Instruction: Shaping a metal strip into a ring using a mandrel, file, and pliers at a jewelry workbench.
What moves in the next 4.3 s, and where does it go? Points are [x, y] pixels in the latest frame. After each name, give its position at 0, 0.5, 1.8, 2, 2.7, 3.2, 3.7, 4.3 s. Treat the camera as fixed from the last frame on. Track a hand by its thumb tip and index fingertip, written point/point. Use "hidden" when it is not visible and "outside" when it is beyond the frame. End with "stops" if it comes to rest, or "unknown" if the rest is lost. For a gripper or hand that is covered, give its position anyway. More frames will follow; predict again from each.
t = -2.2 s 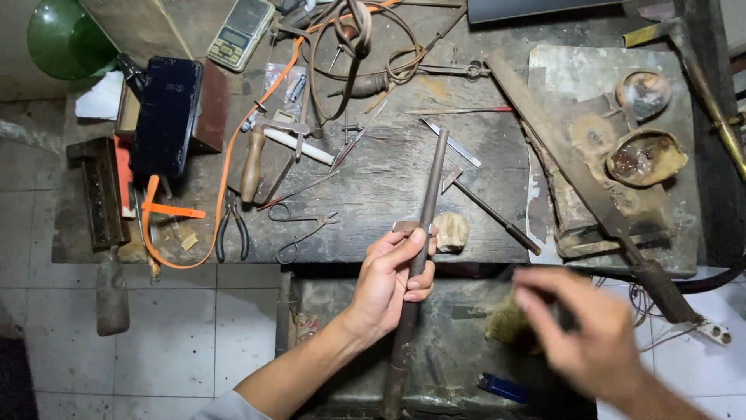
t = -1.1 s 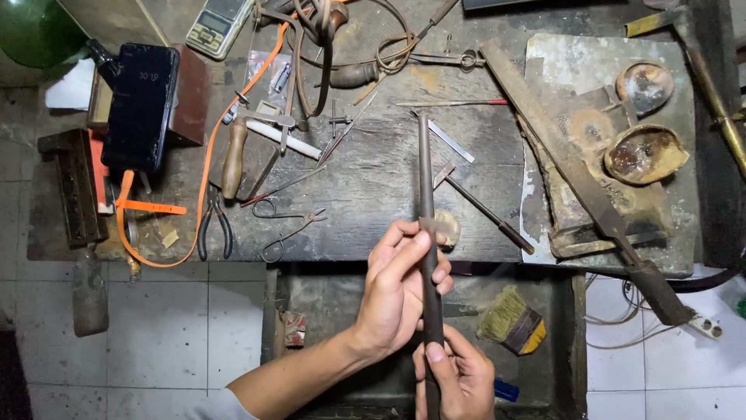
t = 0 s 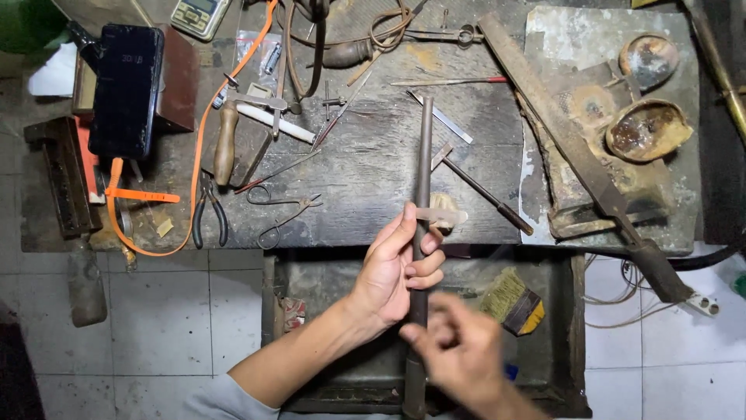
tapered steel ring mandrel: [421, 257] [417, 246] [405, 241] [410, 242] [402, 229] [400, 216] [459, 313] [528, 272]
curled metal strip: [436, 216] [444, 210] [426, 214] [429, 213] [417, 209] [426, 181] [391, 127] [414, 170]
left hand: [412, 208]/[445, 218] [406, 201]/[428, 210] [395, 190]/[412, 231] [402, 193]/[423, 225] [395, 189]/[422, 217] [384, 175]/[409, 190] [391, 164]/[389, 142] [419, 200]/[420, 189]
right hand: [404, 330]/[423, 304] [448, 204]/[458, 217] [431, 211]/[432, 201] [438, 213]/[441, 208] [419, 215]/[412, 195] [402, 299]/[391, 297] [490, 388]/[510, 393] [521, 290]/[538, 286]

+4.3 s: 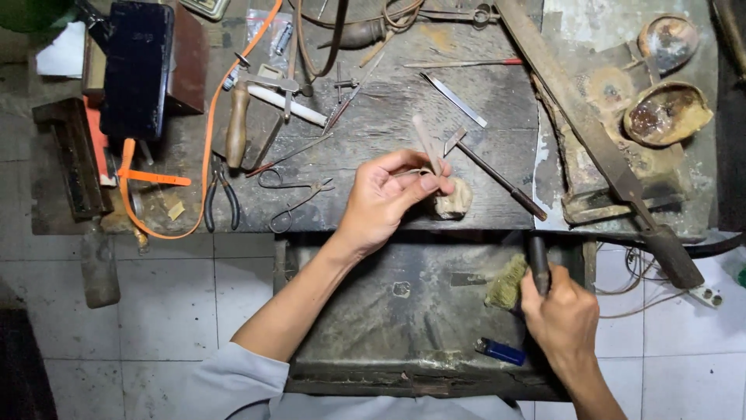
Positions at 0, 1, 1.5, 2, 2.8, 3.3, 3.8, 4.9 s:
tapered steel ring mandrel: [539, 259] outside [711, 143] [681, 73] stops
curled metal strip: [431, 152] [413, 133] [414, 139] [415, 138] [424, 159] [419, 164] [418, 167] [428, 192]
black-handled pliers: [220, 192] [220, 192] [220, 192] [220, 192] [205, 180] [425, 277] [489, 215] [473, 220]
left hand: [436, 182]/[437, 171] [415, 161]/[429, 158] [419, 166]/[436, 151] [425, 162]/[431, 145] [425, 170]/[436, 149] [425, 176]/[421, 167] [434, 178]/[428, 156] [452, 206]/[456, 176]
right hand: [531, 277]/[548, 273] outside [699, 178]/[718, 185] [571, 197]/[558, 177] [220, 209]/[213, 187] [419, 294]/[404, 253] [467, 222]/[466, 232] [459, 220]/[456, 225]

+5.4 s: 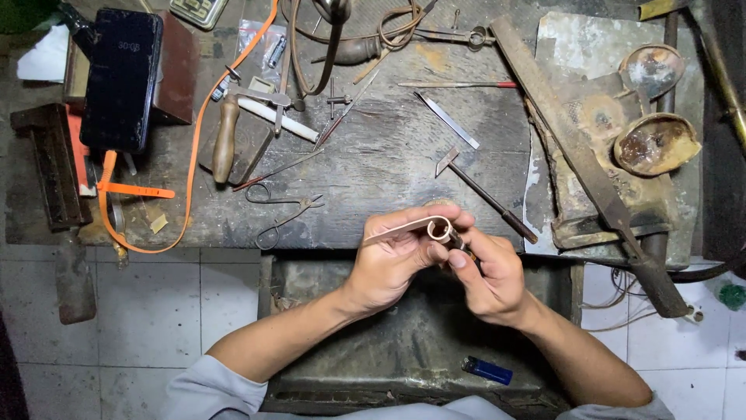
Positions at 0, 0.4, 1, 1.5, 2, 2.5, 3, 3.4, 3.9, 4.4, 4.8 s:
curled metal strip: [420, 223] [420, 229] [383, 201] [409, 192] [406, 228] [398, 228] [402, 243] [406, 243] [408, 242] [396, 188] [369, 214]
black-handled pliers: [460, 244] [460, 249] [482, 222] [497, 173] stops
left hand: [448, 247]/[453, 209] [461, 254]/[462, 221] [424, 207]/[415, 172] [418, 211]/[421, 190] [421, 248]/[428, 228] [415, 244]/[420, 217] [417, 263]/[421, 234] [421, 247]/[425, 235] [411, 244]/[412, 231] [401, 215]/[407, 197] [393, 223]/[400, 202]
right hand: [457, 253]/[446, 260] [454, 255]/[451, 266] [491, 232]/[479, 209] [447, 272]/[410, 247] [405, 380]/[336, 314] [421, 392]/[341, 312] [424, 412]/[341, 322] [431, 419]/[347, 313] outside/[354, 347] outside [415, 349]/[377, 286]

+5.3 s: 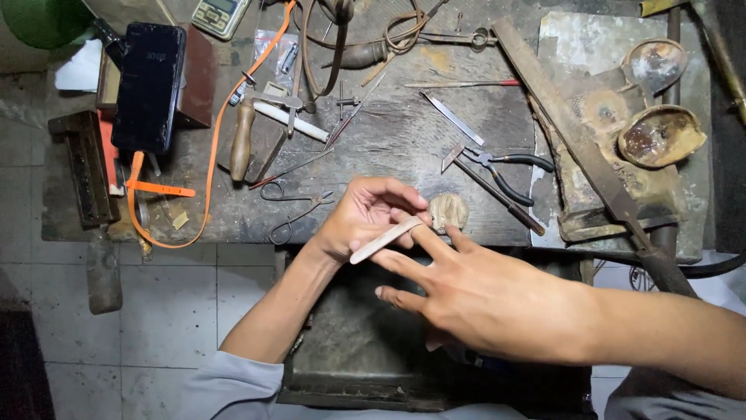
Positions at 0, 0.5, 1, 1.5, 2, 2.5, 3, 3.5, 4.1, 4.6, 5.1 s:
curled metal strip: [393, 234] [391, 232] [395, 222] [387, 160] [400, 177] [399, 176] [400, 170] [406, 177] [402, 168] [398, 174] [398, 174]
jeweler's saw with wooden handle: [275, 98] [275, 98] [275, 98] [275, 98] [275, 98] [275, 98] [275, 98] [275, 98] [252, 72] [361, 287] [395, 319]
left hand: [410, 237]/[422, 205] [414, 242]/[424, 214] [416, 235]/[424, 216] [402, 170]/[399, 154] [417, 181]/[421, 170] [419, 180]/[424, 170] [417, 177]/[420, 163] [411, 175]/[409, 160] [399, 177]/[396, 175] [397, 205]/[380, 184] outside
right hand: [424, 332]/[374, 287] [432, 352]/[362, 291] [424, 336]/[365, 277] [517, 213]/[519, 189] [492, 228]/[499, 210] [489, 217]/[493, 207] [448, 166]/[451, 150] [263, 120]/[243, 77] [236, 112]/[221, 107] [379, 402]/[368, 350] [396, 382]/[393, 347]

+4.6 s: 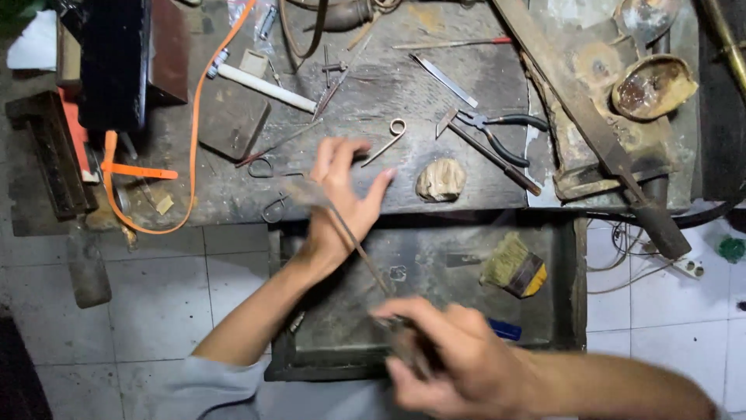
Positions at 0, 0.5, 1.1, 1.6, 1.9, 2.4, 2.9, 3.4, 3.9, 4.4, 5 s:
curled metal strip: [389, 139] [389, 139] [389, 139] [389, 139] [389, 139] [389, 139] [389, 139] [389, 139] [411, 168] [416, 176] [410, 187]
jeweler's saw with wooden handle: [361, 254] [396, 286] [384, 291] [383, 289] [383, 286] [383, 288] [384, 286] [487, 371] [500, 188] [462, 185] [427, 199]
left hand: [390, 171]/[372, 150] outside [407, 416]/outside [404, 402]/[383, 413] [403, 402]/[382, 415] [381, 389]/[371, 419] [407, 406]/[380, 416] [451, 410]/[447, 366] [417, 163]/[428, 158] [426, 180]/[427, 166] [416, 189]/[411, 186]
right hand: [389, 365]/[374, 315] [401, 347]/[395, 315] [384, 242]/[379, 258] [406, 238]/[413, 217] [395, 226]/[396, 220] [389, 221]/[397, 238] [393, 238]/[406, 212] [494, 395]/[487, 354] [471, 261]/[485, 227] [461, 259]/[460, 242] [450, 257]/[448, 230]

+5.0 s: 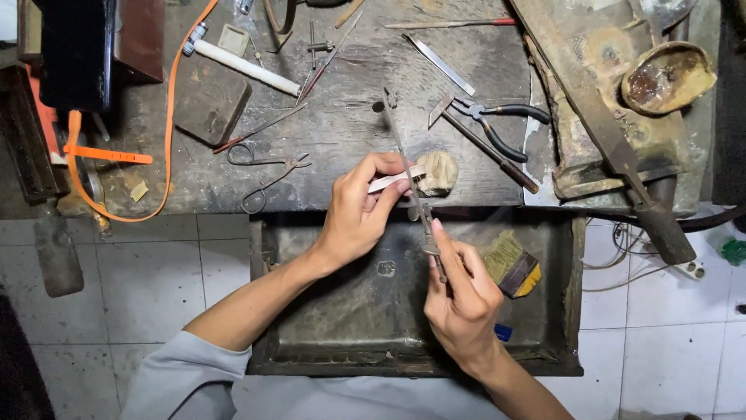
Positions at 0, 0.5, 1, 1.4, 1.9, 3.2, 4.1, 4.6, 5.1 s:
jeweler's saw with wooden handle: [415, 192] [405, 195] [407, 194] [403, 190] [401, 190] [413, 176] [419, 195] [437, 187] [428, 170]
right hand: [437, 255]/[436, 227] [434, 249]/[431, 221] [436, 251]/[431, 218] [432, 249]/[430, 216] [430, 251]/[428, 215] [433, 246]/[432, 211] [436, 268]/[439, 234] [441, 261]/[444, 229] [431, 240]/[434, 207]

